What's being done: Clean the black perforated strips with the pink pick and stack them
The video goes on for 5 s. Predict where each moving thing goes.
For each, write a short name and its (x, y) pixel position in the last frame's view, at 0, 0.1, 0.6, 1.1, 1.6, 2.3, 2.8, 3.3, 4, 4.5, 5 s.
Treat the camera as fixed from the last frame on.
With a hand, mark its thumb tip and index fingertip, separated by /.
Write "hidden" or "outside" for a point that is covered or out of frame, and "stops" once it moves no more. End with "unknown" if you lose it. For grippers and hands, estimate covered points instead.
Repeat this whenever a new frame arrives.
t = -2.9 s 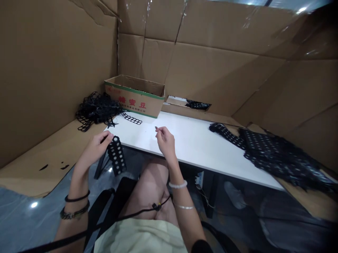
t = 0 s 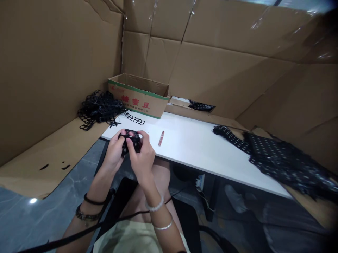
black perforated strip: (132, 141) (132, 141) (132, 144) (127, 138) (130, 148) (133, 145) (133, 146) (134, 146) (139, 137) (139, 147) (145, 149)
pink pick: (161, 138) (161, 138) (161, 138) (161, 138) (171, 142) (149, 149) (141, 148) (141, 157) (134, 163) (148, 162) (149, 169)
left hand: (128, 133)/(127, 134) (128, 133)/(127, 133) (129, 134)/(129, 136) (128, 139)/(129, 129) (124, 137)/(124, 141) (130, 137)/(128, 141) (130, 137)/(129, 142) (133, 140)/(132, 146) (133, 139)/(131, 148) (134, 140)/(133, 144) (134, 140)/(137, 148)
right hand: (130, 139)/(137, 133) (130, 139)/(135, 131) (129, 145)/(137, 132) (165, 143)/(157, 139) (170, 139)/(170, 139) (147, 148)/(157, 148) (144, 147)/(149, 148) (140, 155)/(136, 152) (135, 152)/(129, 153) (145, 157)/(139, 161) (148, 165)/(142, 169)

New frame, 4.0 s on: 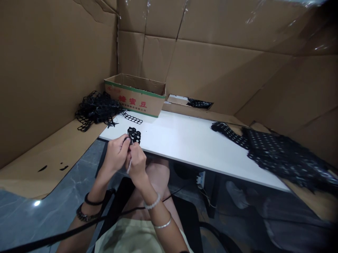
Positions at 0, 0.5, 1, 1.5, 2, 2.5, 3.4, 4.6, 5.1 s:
black perforated strip: (134, 136) (135, 145) (140, 147) (144, 149) (132, 144) (140, 150) (145, 147) (128, 140) (125, 145)
pink pick: (130, 162) (143, 160) (143, 166) (142, 168) (156, 169) (163, 179) (151, 175) (158, 133) (158, 133)
left hand: (128, 138)/(127, 147) (129, 139)/(129, 143) (130, 139)/(132, 147) (130, 137)/(134, 144) (131, 138)/(129, 147) (137, 140)/(134, 149) (141, 149)/(141, 160) (128, 138)/(130, 136) (123, 140)/(125, 138)
right hand: (130, 151)/(125, 152) (140, 155)/(135, 159) (143, 163)/(137, 167) (142, 165)/(136, 168) (154, 163)/(149, 170) (162, 174)/(158, 181) (148, 163)/(143, 166) (135, 132)/(133, 149) (137, 134)/(136, 146)

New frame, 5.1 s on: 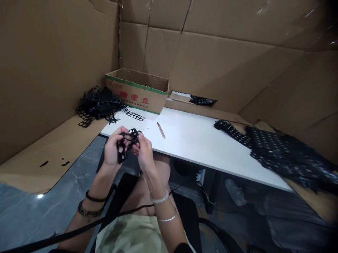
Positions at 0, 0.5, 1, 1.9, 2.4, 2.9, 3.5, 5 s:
black perforated strip: (127, 142) (111, 141) (114, 143) (49, 142) (105, 144) (116, 152) (120, 152) (151, 160)
left hand: (125, 137)/(127, 135) (105, 130)/(103, 130) (108, 131)/(110, 131) (23, 134)/(20, 138) (95, 130)/(93, 127) (108, 136)/(108, 140) (116, 134)/(114, 140) (153, 160)/(146, 165)
right hand: (140, 131)/(138, 143) (189, 92)/(178, 98) (145, 119)/(138, 135) (256, 212)/(202, 174) (165, 115)/(152, 125) (131, 146)/(122, 158) (135, 152)/(131, 167) (155, 152)/(147, 152)

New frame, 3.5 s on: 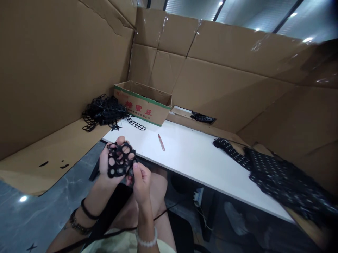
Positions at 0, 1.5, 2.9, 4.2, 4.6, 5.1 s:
black perforated strip: (121, 160) (150, 172) (117, 141) (114, 142) (111, 143) (124, 149)
left hand: (120, 142)/(118, 147) (153, 171)/(145, 175) (120, 133)/(108, 143) (106, 129)/(105, 135) (106, 123)/(102, 136) (121, 134)/(116, 145)
right hand: (135, 161)/(130, 177) (154, 164)/(146, 162) (244, 141)/(218, 140) (231, 163)/(202, 157) (175, 83)/(173, 91) (136, 137)/(125, 148)

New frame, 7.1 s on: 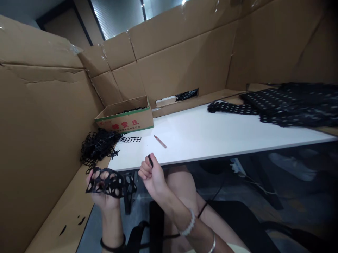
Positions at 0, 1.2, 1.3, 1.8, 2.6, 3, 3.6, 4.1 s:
black perforated strip: (111, 183) (113, 180) (116, 180) (133, 166) (133, 168) (135, 181) (146, 189) (126, 174)
left hand: (93, 170)/(95, 183) (95, 169)/(99, 182) (96, 169)/(100, 183) (124, 171)/(130, 169) (135, 165)/(136, 174) (136, 169)/(137, 178) (141, 179)/(146, 175) (123, 157)/(124, 159)
right hand: (149, 150)/(150, 167) (130, 84)/(136, 91) (136, 111)/(135, 120) (137, 158)/(143, 162) (135, 166)/(132, 160) (136, 170)/(133, 170) (139, 172)/(137, 178) (155, 142)/(160, 141)

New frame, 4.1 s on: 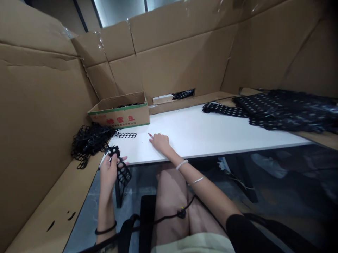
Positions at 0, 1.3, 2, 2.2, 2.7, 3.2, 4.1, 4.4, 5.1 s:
black perforated strip: (120, 169) (122, 184) (128, 177) (127, 174) (133, 169) (127, 177) (96, 190) (108, 189) (120, 165)
pink pick: (153, 137) (131, 155) (130, 155) (127, 155) (131, 148) (133, 159) (183, 124) (139, 109) (139, 164)
left hand: (119, 153)/(119, 154) (121, 156)/(126, 160) (123, 157)/(126, 161) (124, 157)/(126, 160) (130, 157)/(133, 161) (125, 155)/(126, 161) (89, 160)/(90, 166) (93, 159)/(96, 163) (100, 155)/(102, 157)
right hand: (150, 139)/(156, 138) (137, 158)/(135, 156) (135, 161)/(131, 154) (132, 159)/(130, 149) (134, 151)/(131, 149) (134, 159)/(135, 159) (165, 121)/(161, 115) (136, 110)/(141, 102) (130, 174)/(133, 159)

